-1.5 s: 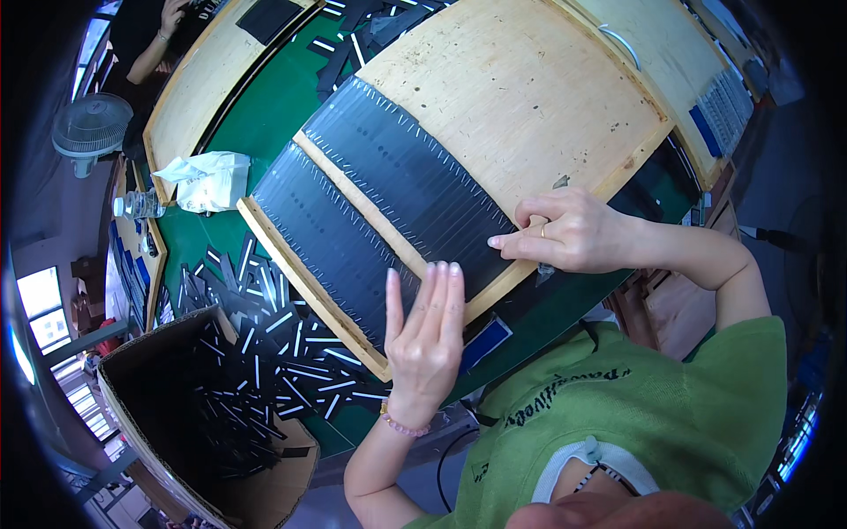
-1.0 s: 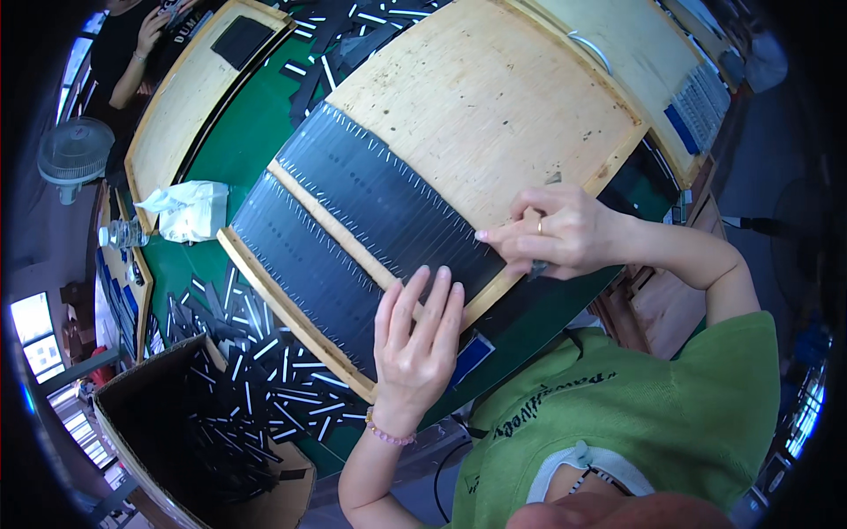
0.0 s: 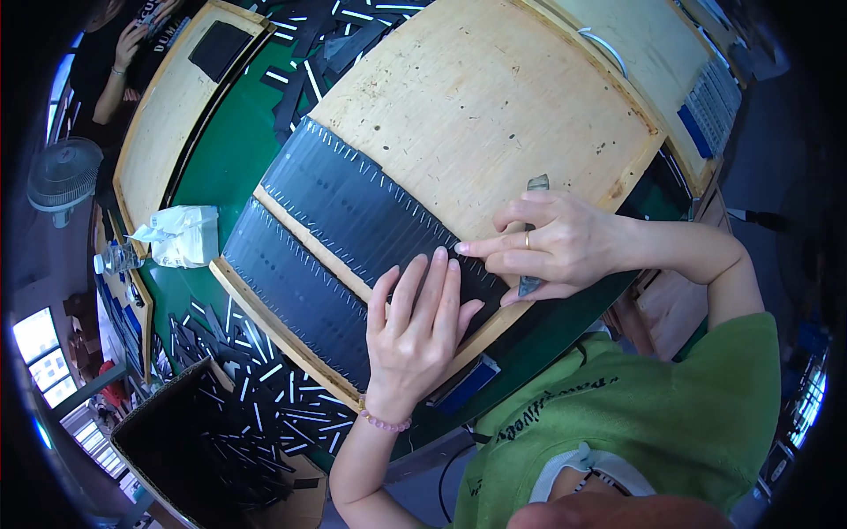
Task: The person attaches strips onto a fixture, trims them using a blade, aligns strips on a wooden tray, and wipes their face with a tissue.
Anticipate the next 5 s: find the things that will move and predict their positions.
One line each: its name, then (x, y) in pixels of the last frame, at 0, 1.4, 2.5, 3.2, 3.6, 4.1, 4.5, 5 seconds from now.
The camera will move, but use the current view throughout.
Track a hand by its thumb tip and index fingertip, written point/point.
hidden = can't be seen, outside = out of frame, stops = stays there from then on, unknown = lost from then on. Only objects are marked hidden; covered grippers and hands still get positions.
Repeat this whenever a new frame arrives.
blade with wrapped handle: (533, 231) (471, 165) (416, 130) (377, 139) (488, 320) (542, 220) (577, 143) (582, 131)
plain black strip: hidden hidden hidden hidden hidden (516, 275) (520, 180) (535, 159)
left hand: (471, 300)/(451, 264) (417, 243)/(389, 198) (380, 203)/(346, 167) (360, 187)/(321, 154) (358, 239)/(313, 207) (455, 278)/(388, 244) (519, 252)/(414, 221) (530, 255)/(426, 217)
right hand: (509, 298)/(492, 261) (452, 237)/(410, 190) (397, 191)/(367, 149) (374, 168)/(324, 119) (494, 313)/(481, 301) (533, 251)/(526, 250) (546, 160)/(543, 153) (555, 142)/(557, 137)

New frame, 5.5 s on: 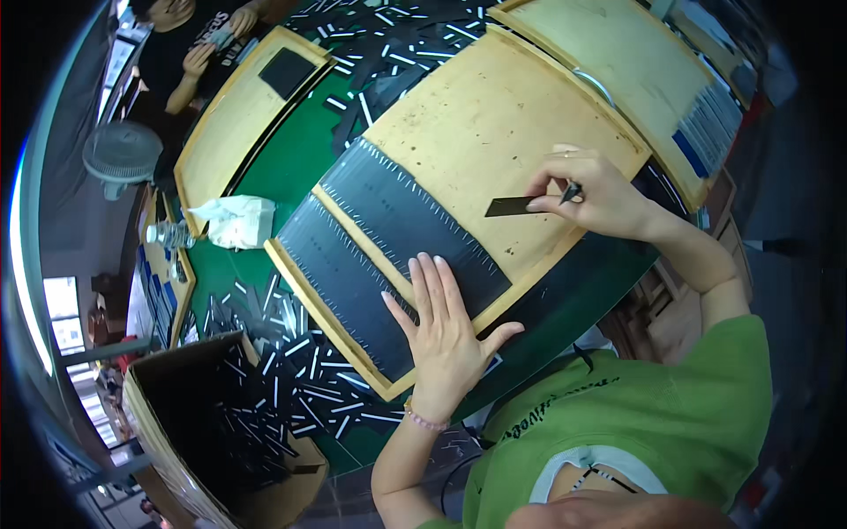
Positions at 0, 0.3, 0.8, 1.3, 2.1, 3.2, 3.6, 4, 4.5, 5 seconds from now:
blade with wrapped handle: (570, 192) (525, 166) (581, 250) (556, 328) hidden (503, 215) (507, 217) (518, 207) stops
plain black strip: (513, 206) (480, 186) (501, 261) (515, 324) (523, 318) stops
white tissue: hidden hidden hidden hidden hidden (218, 218) (158, 224) (355, 355) (499, 514) (623, 510)
left hand: (518, 323)/(434, 263) (517, 326)/(431, 260) (423, 357)/(377, 325) (553, 409)/(566, 389) (536, 405)/(539, 383) (232, 203)/(192, 218) (142, 231)/(141, 220) (324, 421)/(274, 338) outside/(376, 492) outside/(442, 498)
right hand: (536, 210)/(536, 193) (498, 179)/(497, 167) (532, 260)/(522, 250) (546, 322)/(532, 320) (547, 324)/(526, 299) (519, 218)/(511, 197) (524, 221)/(518, 195) (461, 373)/(402, 273) (573, 491)/(514, 460) (630, 514)/(647, 499)

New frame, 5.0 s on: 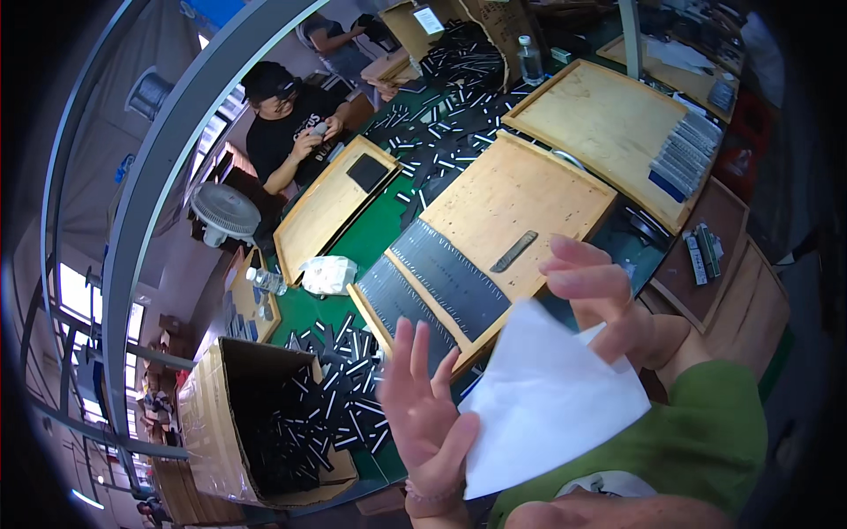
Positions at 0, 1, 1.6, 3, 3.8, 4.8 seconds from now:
white tissue: (549, 403) outside (612, 511) (624, 456) (613, 432) (615, 440)
left hand: (475, 421)/(405, 347) (575, 420)/(522, 394) (560, 400)/(506, 375) (547, 414)/(524, 370) (528, 401)/(539, 342) (538, 413)/(615, 329)
right hand: (556, 408)/(562, 382) (641, 524)/(647, 522) (666, 447)/(643, 493) (551, 495)/(643, 413) (540, 476)/(641, 421) (605, 467)/(624, 461)

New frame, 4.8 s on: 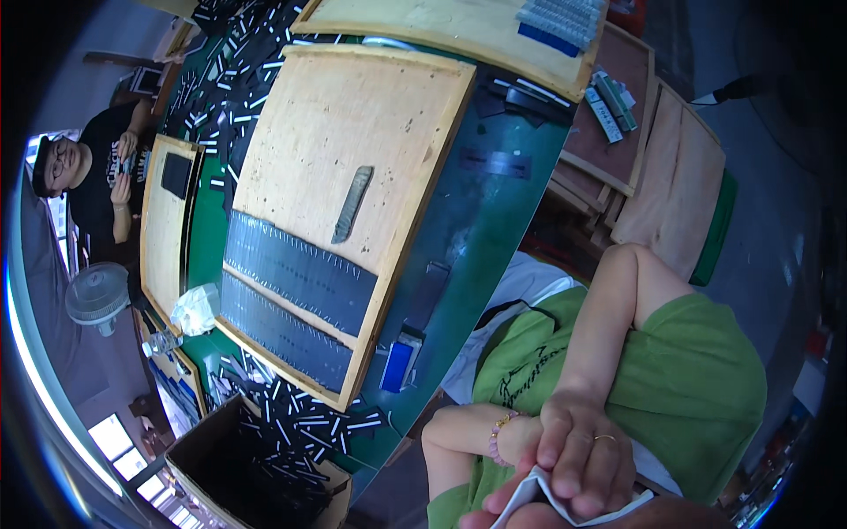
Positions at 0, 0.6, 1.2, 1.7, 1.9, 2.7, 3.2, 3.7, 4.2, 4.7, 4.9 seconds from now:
white tissue: (549, 496) (579, 389) (583, 311) (511, 276) (502, 292) (558, 399) (593, 465) (506, 434) (443, 375) hidden hidden
left hand: (451, 476)/(508, 440) (558, 381)/(570, 287) (562, 313)/(532, 286) (509, 283)/(503, 270) (503, 284)/(475, 269) (536, 409)/(528, 383) (554, 488)/(542, 410) (505, 444)/(488, 439) (440, 382)/(437, 381) (450, 383)/(449, 380) (434, 430)/(425, 421)
right hand: (554, 487)/(573, 486) (574, 428)/(588, 420) (499, 357)/(597, 312) (510, 297)/(506, 250) (513, 307)/(495, 276) (572, 396)/(560, 383) (606, 456)/(607, 469) (514, 415)/(495, 436) (464, 410)/(437, 419) (449, 367)/(444, 363) (432, 312)/(419, 313)

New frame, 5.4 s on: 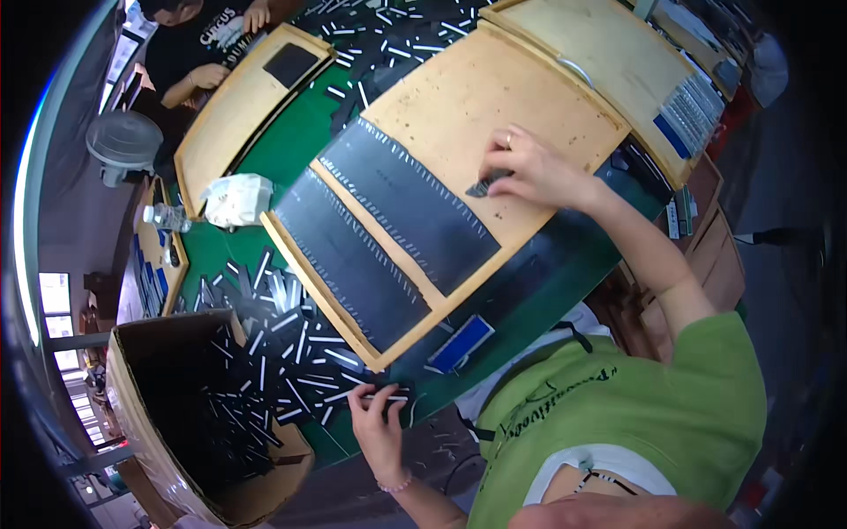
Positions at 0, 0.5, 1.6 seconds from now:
blade with wrapped handle: (490, 181) (547, 143) (487, 338)
black strip with white stripe: (384, 398) (383, 389) (396, 353)
left hand: (399, 403)/(391, 390) (396, 401)/(386, 384) (361, 384)/(368, 356)
right hand: (495, 188)/(491, 175) (552, 138)/(539, 130) (487, 350)/(468, 332)

